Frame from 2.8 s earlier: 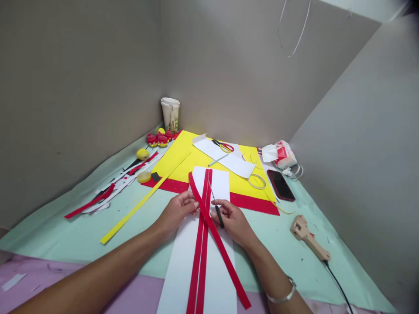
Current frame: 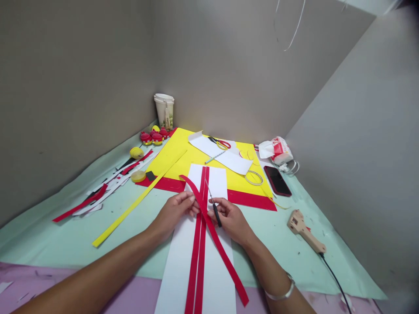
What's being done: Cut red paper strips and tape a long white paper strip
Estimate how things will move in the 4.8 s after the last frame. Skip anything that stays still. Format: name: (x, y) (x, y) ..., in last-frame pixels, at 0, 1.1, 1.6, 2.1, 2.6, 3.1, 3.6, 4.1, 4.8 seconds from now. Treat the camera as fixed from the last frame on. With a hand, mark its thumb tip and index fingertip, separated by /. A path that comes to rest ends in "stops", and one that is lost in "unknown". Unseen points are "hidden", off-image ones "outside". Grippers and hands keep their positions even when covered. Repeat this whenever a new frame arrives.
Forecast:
black-handled scissors: (213, 204) (211, 207) (225, 193) (210, 208) (209, 212) stops
left hand: (198, 196)/(198, 203) (206, 207)/(201, 208) (199, 200)/(196, 202) (199, 199)/(194, 201) stops
right hand: (208, 211)/(209, 203) (206, 224)/(206, 205) (221, 197)/(218, 195) (210, 219)/(206, 209) (210, 225)/(204, 212) stops

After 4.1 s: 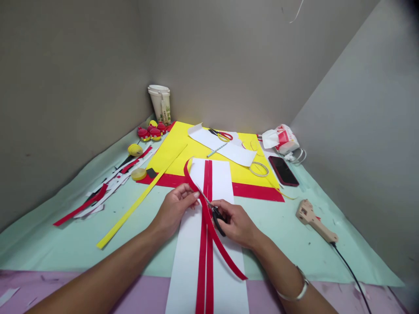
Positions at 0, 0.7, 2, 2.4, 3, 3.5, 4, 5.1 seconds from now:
right hand: (217, 222)/(207, 208) (217, 221)/(208, 208) (212, 215)/(210, 206) (212, 213)/(211, 205) (211, 213)/(210, 203) (212, 213)/(210, 203) (210, 214)/(209, 203) (215, 222)/(205, 209)

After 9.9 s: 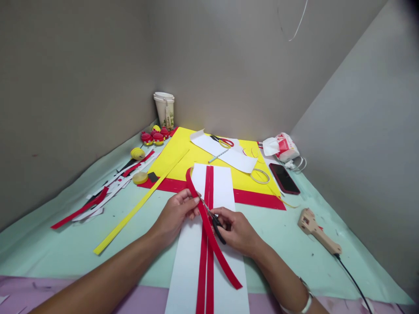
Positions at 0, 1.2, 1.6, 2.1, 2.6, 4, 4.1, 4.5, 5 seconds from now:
black-handled scissors: (211, 215) (212, 214) (211, 213) (211, 213) (212, 213) (214, 212) (214, 212) (214, 211) (222, 203)
left hand: (201, 198)/(200, 199) (201, 195)/(196, 201) (201, 195)/(196, 202) (204, 198)/(202, 203) (204, 200)/(201, 205) (206, 203)/(205, 188) (206, 203)/(206, 192) (205, 203)/(206, 201) (206, 204)/(206, 196)
right hand: (216, 229)/(205, 215) (211, 229)/(207, 216) (215, 229)/(206, 216) (216, 228)/(207, 215) (216, 228)/(207, 215) (211, 226)/(209, 214) (211, 226)/(209, 214) (212, 226)/(209, 213) (217, 213)/(218, 200)

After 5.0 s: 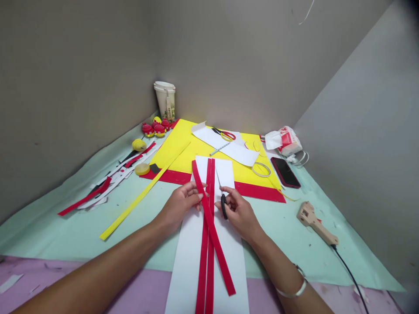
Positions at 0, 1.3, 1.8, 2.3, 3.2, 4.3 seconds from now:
red paper strip with yellow backing: (209, 218) (209, 216) (210, 216) (211, 212) (209, 205) (208, 207)
black-handled scissors: (223, 194) (224, 192) (224, 191) (223, 192) (215, 200) (214, 202)
left hand: (206, 195)/(207, 187) (205, 196)/(204, 183) (206, 195)/(203, 184) (205, 190)/(202, 189) (203, 189)/(195, 186) (201, 188)/(195, 186)
right hand: (218, 204)/(219, 191) (220, 202)/(223, 191) (219, 201)/(223, 190) (219, 201)/(222, 191) (218, 214)/(213, 200) (219, 217)/(212, 204)

